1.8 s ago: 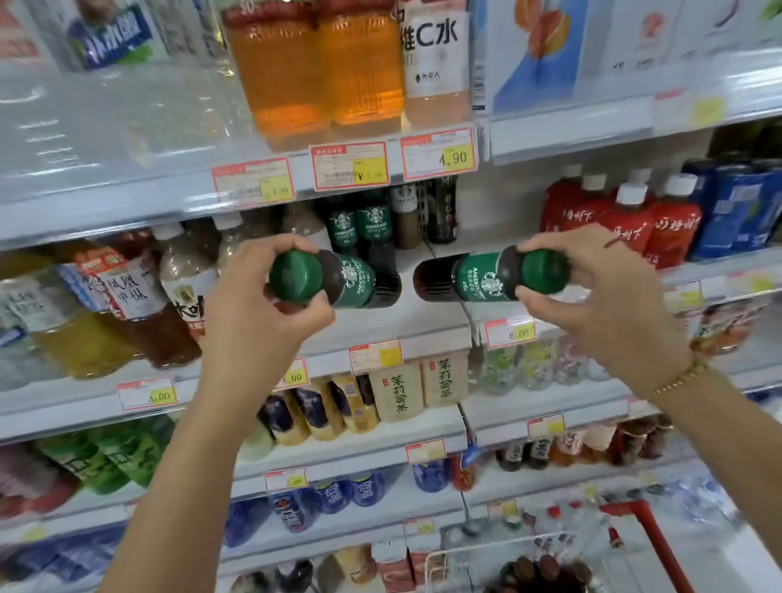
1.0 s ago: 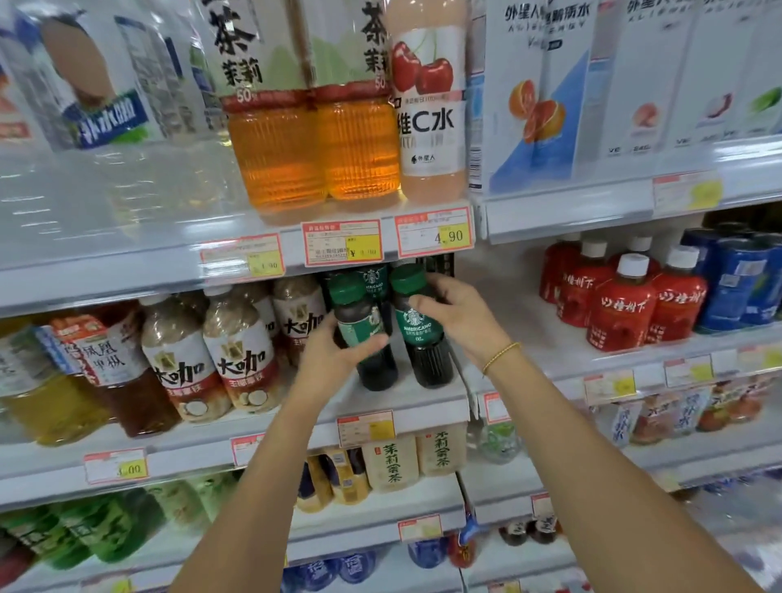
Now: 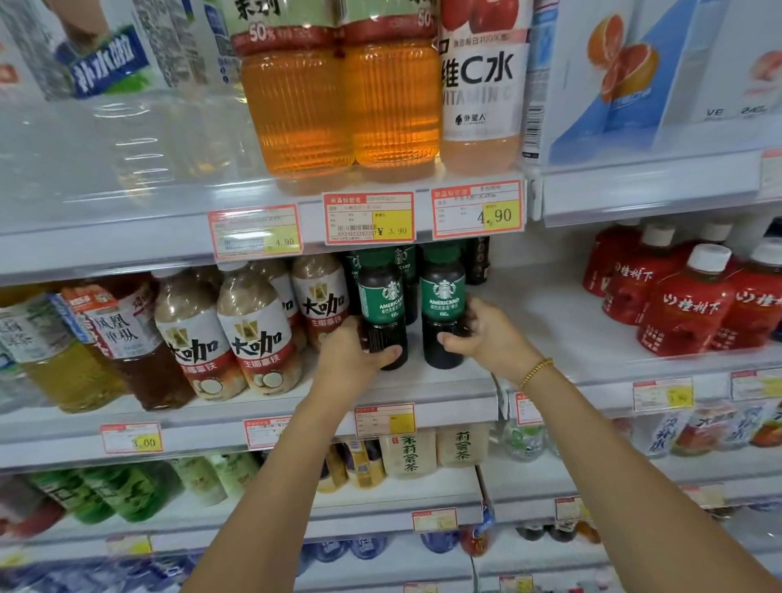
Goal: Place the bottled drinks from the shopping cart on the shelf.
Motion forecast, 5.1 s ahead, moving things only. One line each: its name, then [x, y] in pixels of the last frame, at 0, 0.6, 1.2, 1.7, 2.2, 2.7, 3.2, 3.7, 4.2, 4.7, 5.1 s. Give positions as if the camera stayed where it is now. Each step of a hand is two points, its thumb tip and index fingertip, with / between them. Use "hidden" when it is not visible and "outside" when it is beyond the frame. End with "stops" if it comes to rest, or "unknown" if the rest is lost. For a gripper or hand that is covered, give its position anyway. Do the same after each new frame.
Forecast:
green-capped Starbucks Americano bottle: [382, 306] [366, 299] stops
green-capped Starbucks Americano bottle: [442, 303] [406, 294] stops
dark MDOY coffee bottle with brown cap: hidden hidden hidden hidden hidden outside outside [474, 557] [538, 333] [565, 298] [526, 308]
dark MDOY coffee bottle with brown cap: hidden hidden hidden hidden hidden outside outside outside [656, 336] [632, 303] [582, 288]
left hand: [396, 344]/[370, 320] [381, 336]/[360, 344] [371, 332]/[354, 355] [458, 495]/[436, 531] outside outside outside outside/[480, 550] [558, 333]/[539, 299] [590, 279]/[583, 251] [557, 328]/[541, 287]
right hand: [435, 341]/[438, 303] [406, 336]/[416, 309] [402, 332]/[415, 309] [482, 443]/[503, 461] outside outside outside outside [650, 314]/[680, 277] [603, 284]/[626, 257] [564, 296]/[589, 272]

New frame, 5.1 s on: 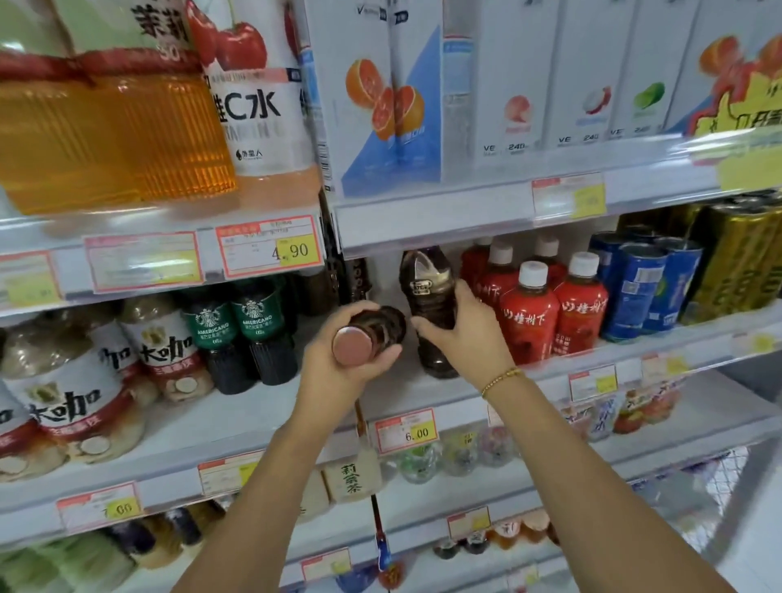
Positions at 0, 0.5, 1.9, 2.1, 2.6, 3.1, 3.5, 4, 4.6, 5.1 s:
dark MDOY coffee bottle with brown cap: [370, 335] [359, 318] [379, 285] [379, 285] [386, 270] [387, 262] [386, 260] [388, 260] [389, 251] [388, 244]
dark MDOY coffee bottle with brown cap: [431, 308] [423, 303] [425, 281] [425, 281] [425, 261] [419, 249] stops
dark MDOY coffee bottle with brown cap: [356, 278] [356, 278] [356, 278] [356, 278] [356, 278] [356, 278] [356, 278] [356, 278] [354, 260] [353, 252]
left hand: [400, 352]/[383, 313] [374, 299]/[361, 297] [392, 323]/[372, 301] [391, 326]/[372, 304] [398, 301]/[378, 296] [396, 293]/[375, 291] [397, 292]/[374, 290] [389, 304]/[382, 300] [383, 302]/[384, 297] [369, 282]/[345, 278]
right hand: [413, 318]/[438, 292] [414, 322]/[437, 308] [406, 324]/[436, 298] [421, 320]/[434, 296] [418, 292]/[435, 287] [411, 276]/[426, 271] [420, 274]/[433, 268] [390, 295]/[402, 285] [384, 283]/[402, 281] [381, 293]/[369, 284]

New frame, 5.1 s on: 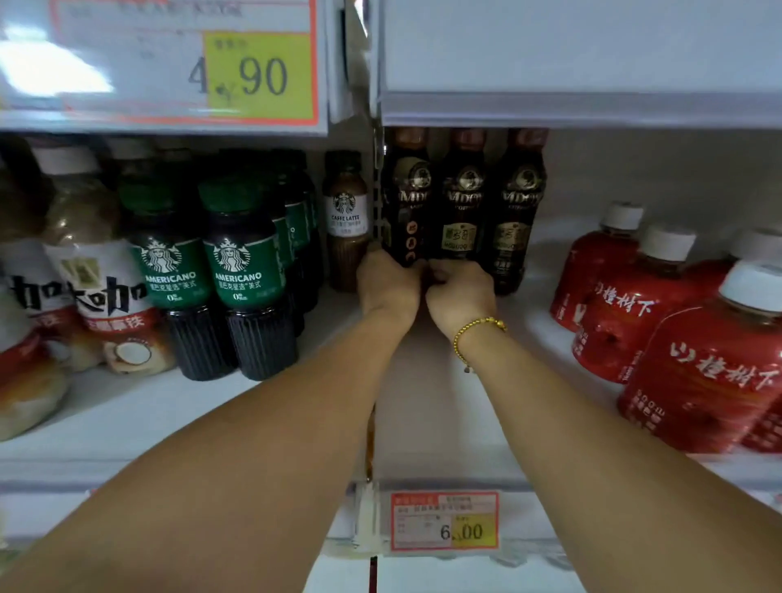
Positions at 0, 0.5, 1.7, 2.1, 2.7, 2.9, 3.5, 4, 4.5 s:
left hand: [424, 260]/[393, 249] [414, 265]/[402, 250] [423, 271]/[404, 255] [388, 261]/[399, 257] [407, 285]/[384, 259] [405, 272]/[384, 256] [414, 278]/[385, 262] [421, 271]/[395, 265] [420, 271]/[393, 247]
right hand: [438, 278]/[424, 263] [421, 286]/[418, 279] [392, 300]/[424, 274] [385, 296]/[424, 269] [420, 277]/[425, 259] [433, 280]/[431, 256] [438, 279]/[419, 274] [457, 280]/[483, 264] [460, 279]/[483, 262]

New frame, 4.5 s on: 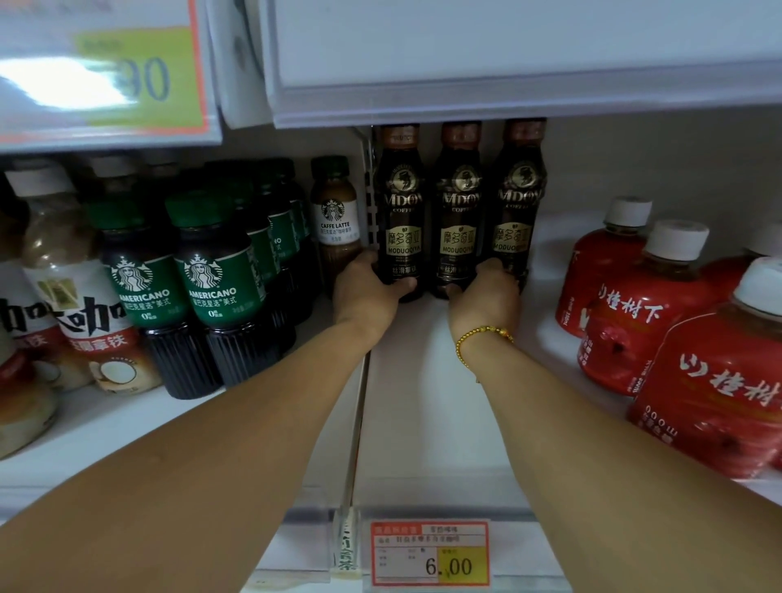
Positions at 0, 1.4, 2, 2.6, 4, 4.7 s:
dark MDOY coffee bottle with brown cap: [458, 210] hidden hidden [367, 264] hidden hidden
dark MDOY coffee bottle with brown cap: [401, 214] hidden hidden [286, 259] hidden hidden
dark MDOY coffee bottle with brown cap: hidden hidden outside hidden [360, 339] [378, 317]
dark MDOY coffee bottle with brown cap: hidden hidden outside hidden [486, 339] [491, 326]
left hand: [414, 278]/[386, 253] outside outside outside [424, 275]/[397, 222] [418, 384]/[366, 312]
right hand: [457, 285]/[482, 266] outside outside outside [430, 339]/[511, 286] [466, 397]/[524, 328]

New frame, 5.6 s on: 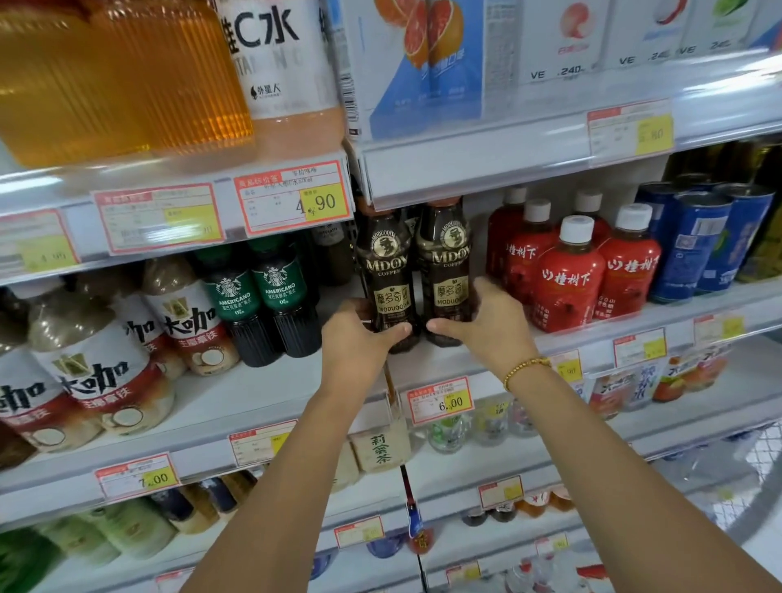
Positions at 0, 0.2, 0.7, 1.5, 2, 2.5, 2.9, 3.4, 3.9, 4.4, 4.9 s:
dark MDOY coffee bottle with brown cap: [387, 276] [387, 271] [380, 246] [377, 242] [379, 248] [379, 248] [379, 248] [379, 248] [379, 248] [379, 248] hidden
dark MDOY coffee bottle with brown cap: [446, 270] [442, 264] [425, 239] [419, 234] [423, 242] stops
dark MDOY coffee bottle with brown cap: hidden hidden hidden hidden hidden hidden outside outside outside [278, 404] [359, 301]
dark MDOY coffee bottle with brown cap: hidden hidden hidden hidden hidden hidden outside outside outside [525, 379] [466, 284]
left hand: [407, 322]/[380, 306] [404, 312]/[383, 299] [397, 280]/[379, 275] [391, 274]/[370, 269] [435, 352]/[443, 390] outside outside outside outside [292, 392]/[234, 351] [359, 259]/[343, 231]
right hand: [427, 319]/[458, 293] [425, 310]/[457, 294] [412, 277]/[445, 257] [424, 279]/[440, 254] [458, 333]/[469, 346] outside outside outside outside [573, 353]/[625, 308] [482, 234]/[495, 200]

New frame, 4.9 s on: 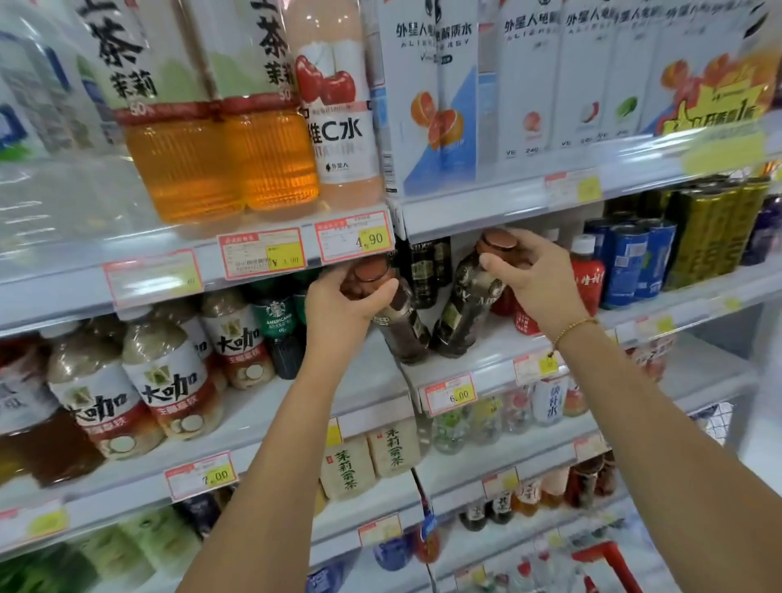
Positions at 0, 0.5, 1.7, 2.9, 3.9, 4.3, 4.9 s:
dark MDOY coffee bottle with brown cap: [393, 311] [408, 301] [402, 293] [397, 293] [401, 290] [400, 284] [421, 296]
dark MDOY coffee bottle with brown cap: [473, 293] [452, 292] [448, 281] [455, 262] stops
left hand: [393, 280]/[380, 260] [431, 303]/[409, 285] [413, 320]/[387, 306] [407, 320]/[382, 308] [413, 316]/[391, 302] [410, 310]/[388, 297] [464, 443]/[464, 449]
right hand: [479, 258]/[486, 235] [431, 293]/[461, 245] [439, 318]/[465, 305] [446, 288]/[459, 292] [434, 324]/[431, 322] [446, 319]/[431, 321] [526, 428]/[521, 415]

